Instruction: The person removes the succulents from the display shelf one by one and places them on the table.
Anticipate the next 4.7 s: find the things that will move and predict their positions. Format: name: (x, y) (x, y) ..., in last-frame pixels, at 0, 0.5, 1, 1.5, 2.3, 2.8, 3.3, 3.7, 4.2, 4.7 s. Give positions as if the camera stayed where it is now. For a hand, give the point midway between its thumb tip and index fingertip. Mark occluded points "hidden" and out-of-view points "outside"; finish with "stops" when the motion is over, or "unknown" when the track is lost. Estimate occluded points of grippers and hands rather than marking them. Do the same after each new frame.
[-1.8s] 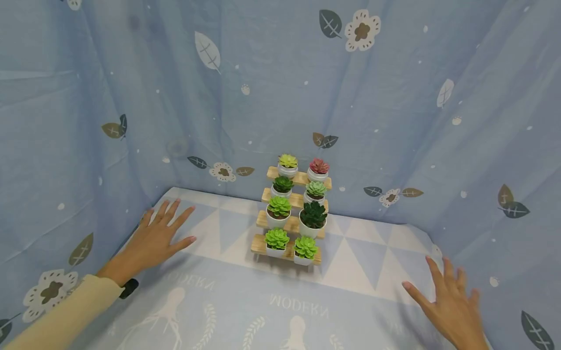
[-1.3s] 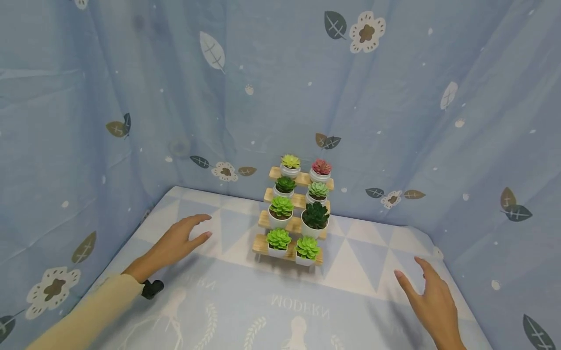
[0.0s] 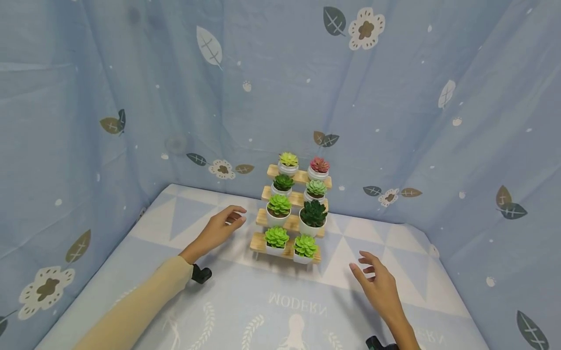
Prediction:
light green succulent in square white pot: (305, 249) (305, 249) (305, 249) (305, 249) (305, 249) (306, 248) (305, 250) (308, 252) (318, 256) (337, 264)
left hand: (244, 215) (253, 211) (259, 210) stops
right hand: (354, 258) (340, 254) (326, 249) (314, 248) (305, 250) (304, 249) (304, 251) (306, 253) (316, 256) (333, 264)

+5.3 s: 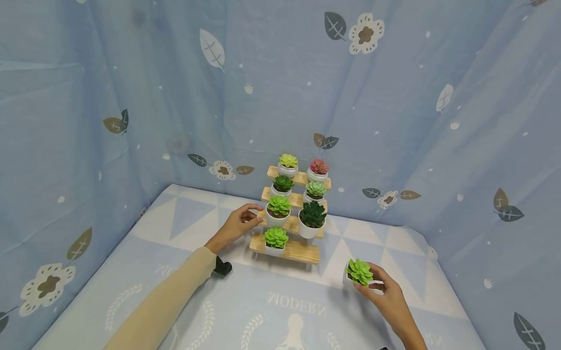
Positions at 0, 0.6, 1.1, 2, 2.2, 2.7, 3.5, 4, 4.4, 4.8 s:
light green succulent in square white pot: (358, 273) (374, 283) (385, 288) (397, 296) (398, 296) (400, 298) stops
right hand: (356, 273) (372, 282) (383, 287) (397, 295) (399, 295) (402, 296) (404, 300) (405, 299) (413, 286) (407, 272)

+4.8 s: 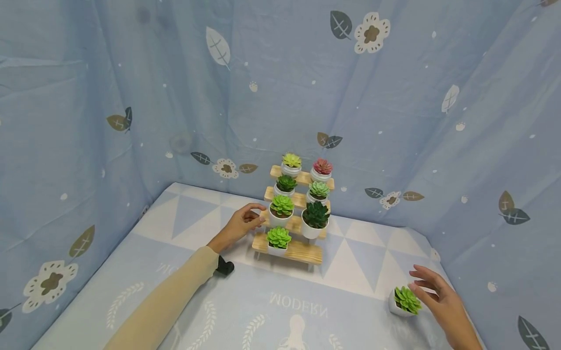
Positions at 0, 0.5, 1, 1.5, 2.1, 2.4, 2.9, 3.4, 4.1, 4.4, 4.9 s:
right hand: (410, 274) (381, 266) (353, 262) (329, 259) (309, 254) (300, 252) (291, 247) (284, 244) (280, 242) stops

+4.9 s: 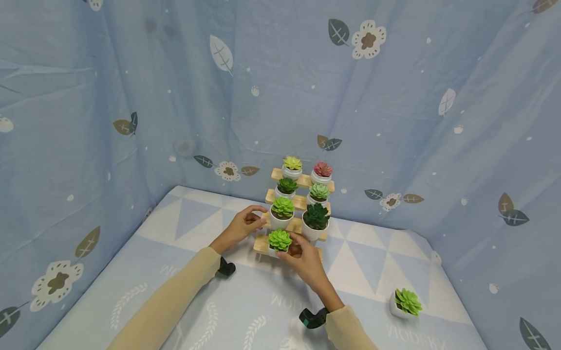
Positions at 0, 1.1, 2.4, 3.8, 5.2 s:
light green succulent in square white pot: (279, 243) (293, 255) (328, 268) (352, 278) (363, 287)
right hand: (278, 242) (292, 254) (325, 267) (351, 276) (362, 286)

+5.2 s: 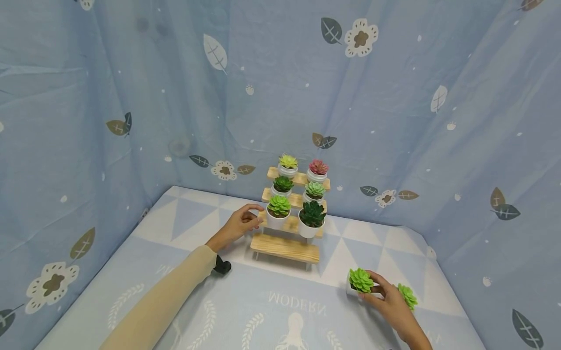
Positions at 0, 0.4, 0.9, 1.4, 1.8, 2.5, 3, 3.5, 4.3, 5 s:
right hand: (359, 282) (361, 287) (362, 289) (364, 291) (367, 293) (374, 281) (368, 257) (353, 244) (328, 226) (312, 218)

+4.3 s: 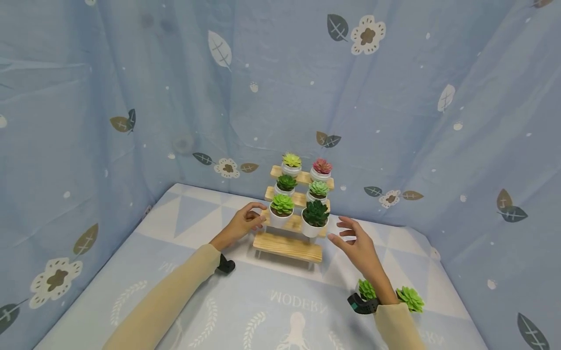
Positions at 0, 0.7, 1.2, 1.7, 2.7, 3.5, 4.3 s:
dark green succulent in round white pot: (316, 218) (315, 217) (316, 217) (316, 218) (322, 227) (330, 243) (335, 259)
right hand: (332, 225) (316, 218) (312, 216) (312, 217) (318, 227) (326, 243) (331, 258)

